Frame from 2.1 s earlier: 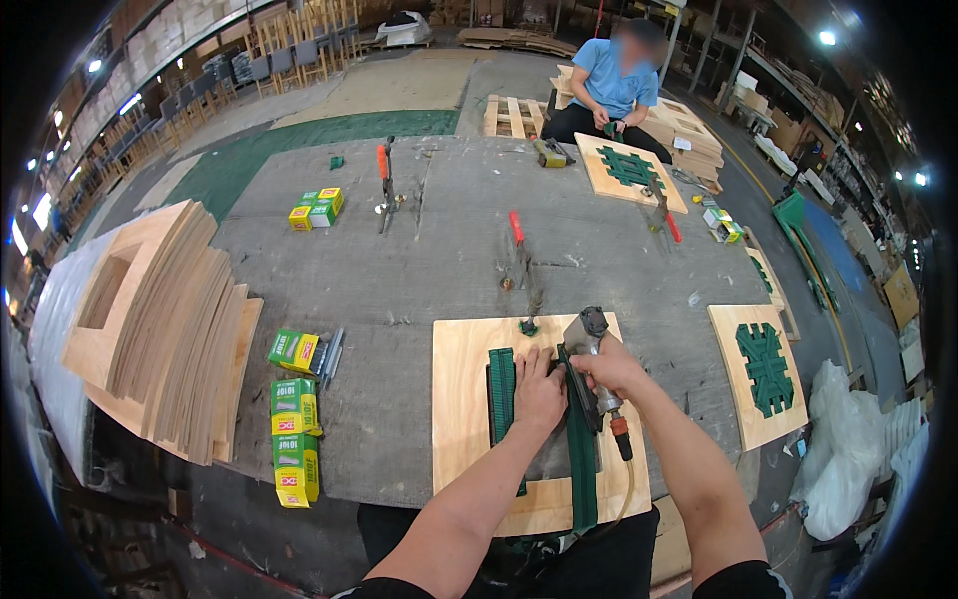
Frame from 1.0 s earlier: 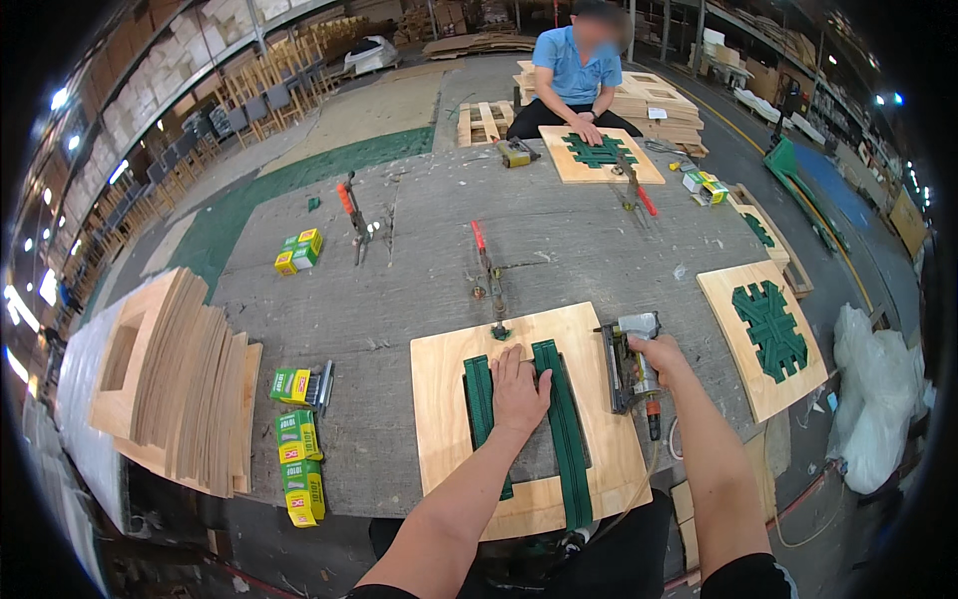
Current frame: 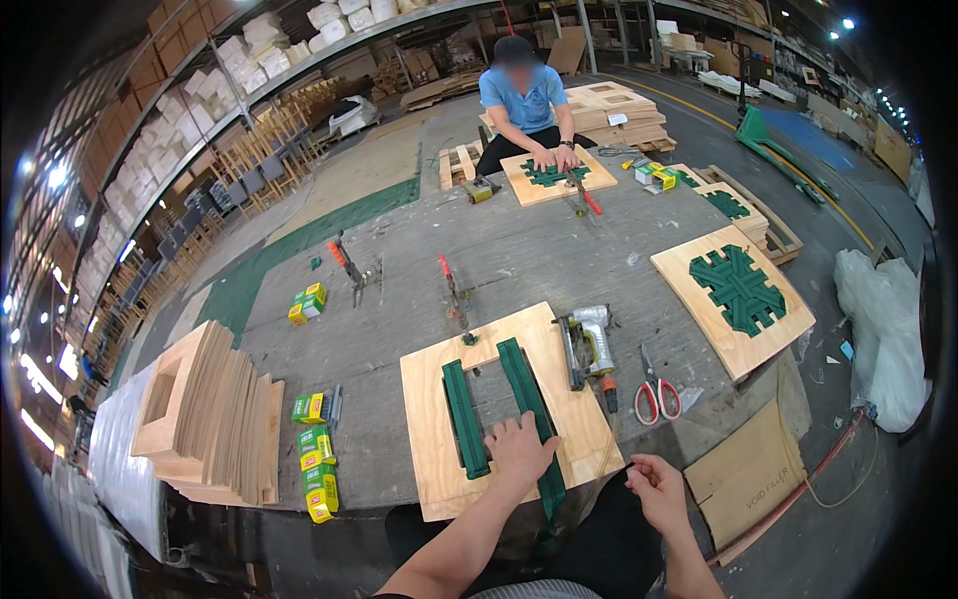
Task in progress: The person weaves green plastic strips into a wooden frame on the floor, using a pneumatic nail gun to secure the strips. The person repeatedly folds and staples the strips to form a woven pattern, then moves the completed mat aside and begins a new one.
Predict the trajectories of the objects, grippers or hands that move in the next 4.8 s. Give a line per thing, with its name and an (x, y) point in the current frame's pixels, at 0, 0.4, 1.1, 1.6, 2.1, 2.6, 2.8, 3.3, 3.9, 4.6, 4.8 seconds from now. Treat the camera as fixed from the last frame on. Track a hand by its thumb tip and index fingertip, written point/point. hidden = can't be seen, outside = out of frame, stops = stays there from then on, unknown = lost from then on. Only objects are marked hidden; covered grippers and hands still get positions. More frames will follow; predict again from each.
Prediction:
left hand: (555, 437)/(525, 413) (533, 410)/(514, 399) (565, 538)/(562, 536) (532, 494)/(549, 456) (545, 498)/(562, 462) (543, 494)/(565, 463) (542, 494)/(566, 465) (541, 495)/(570, 470) (542, 503)/(573, 478) (566, 506)/(562, 491) (575, 490)/(576, 482)
right hand: (630, 475)/(631, 459) (609, 474)/(605, 464) (550, 450)/(539, 459) (553, 481)/(545, 493) (557, 493)/(551, 506) (560, 500)/(555, 513) (560, 503)/(556, 515) (564, 507)/(560, 520) (569, 515)/(572, 526) (568, 496)/(577, 505) (576, 501)/(580, 502)

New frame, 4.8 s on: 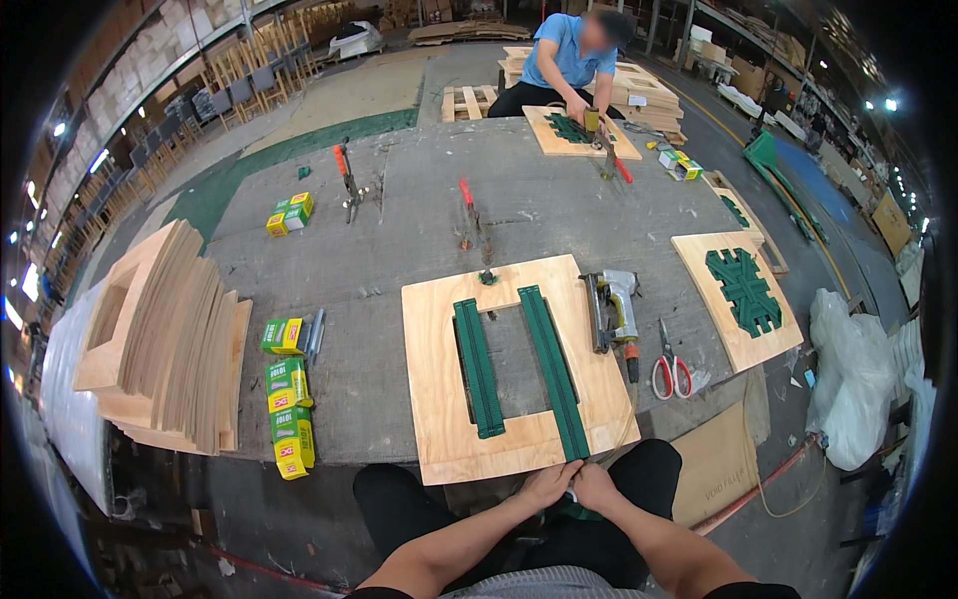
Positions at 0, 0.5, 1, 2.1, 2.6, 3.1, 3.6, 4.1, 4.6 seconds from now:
pneumatic staple gun: (614, 311) (614, 311) (632, 313) (613, 442) (609, 445) (596, 448) (633, 438) (620, 440) (612, 439)
left hand: (581, 459)/(577, 450) (581, 461)/(581, 443) (592, 468)/(592, 443) (588, 458)/(586, 446) (591, 456)/(586, 447) (585, 458)/(581, 451) (590, 461)/(588, 458) (559, 374)/(566, 381) (566, 373)/(575, 384)
right hand: (573, 471)/(574, 472) (591, 473)/(592, 477) (630, 315)/(634, 309) (594, 440)/(599, 434) (588, 443)/(593, 442) (577, 449)/(583, 441) (613, 431)/(618, 423) (596, 434)/(601, 428) (590, 431)/(600, 427)

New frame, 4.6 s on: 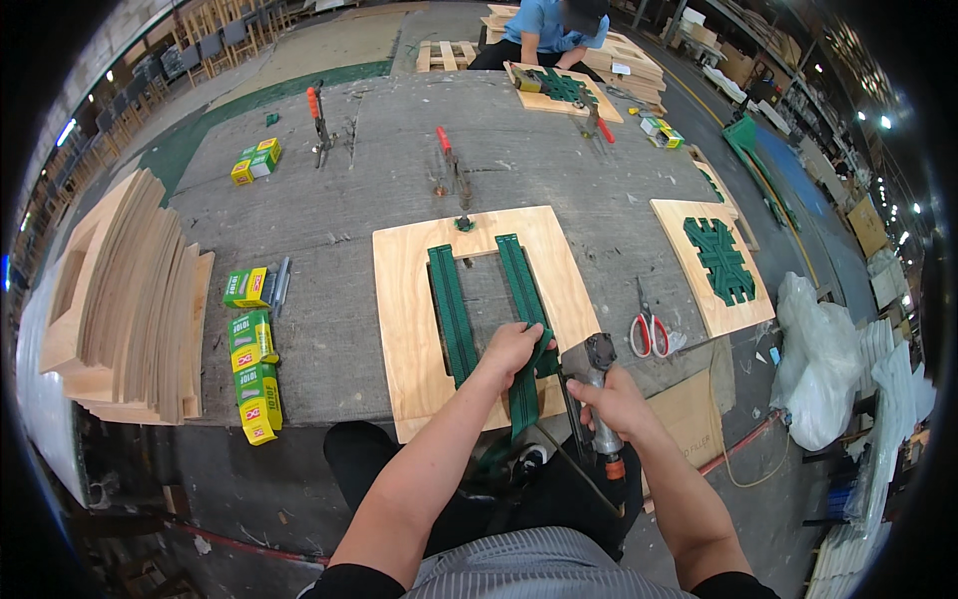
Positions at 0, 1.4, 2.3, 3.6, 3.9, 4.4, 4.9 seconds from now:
pneumatic staple gun: (593, 392) (630, 371) (581, 274) stops
long green webbing strip: (530, 353) (550, 350) (537, 357) (530, 375) (527, 375) (515, 396) (504, 394)
red-handled scissors: (647, 323) (647, 323) (647, 323) (606, 372) (601, 374) (591, 363) (668, 317)
left hand: (542, 324)/(550, 336) (553, 365)/(541, 369) (544, 386)/(533, 389) (539, 325)/(544, 344) (537, 327)/(542, 348) (519, 328)/(524, 341) (502, 394)/(513, 377)
right hand: (569, 384)/(577, 381) (620, 328)/(622, 336) (580, 259)/(588, 268) (596, 386)/(589, 360) (597, 385)/(588, 364) (583, 373)/(580, 349) (645, 321)/(647, 311)

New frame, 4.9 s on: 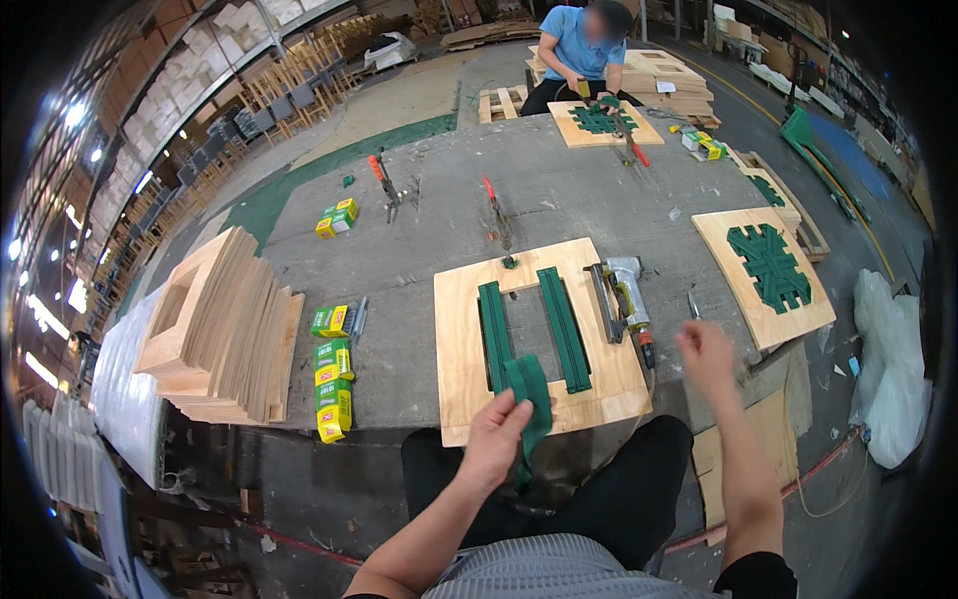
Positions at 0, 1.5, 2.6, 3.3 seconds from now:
long green webbing strip: (531, 404) (533, 438) (545, 415) (545, 360)
left hand: (527, 403)/(541, 390) (531, 428)/(535, 429) (542, 404)/(537, 386) (528, 384)/(519, 360)
right hand: (683, 337)/(686, 327) (548, 433)/(550, 420) (557, 396)/(557, 392) (532, 279)/(533, 277)

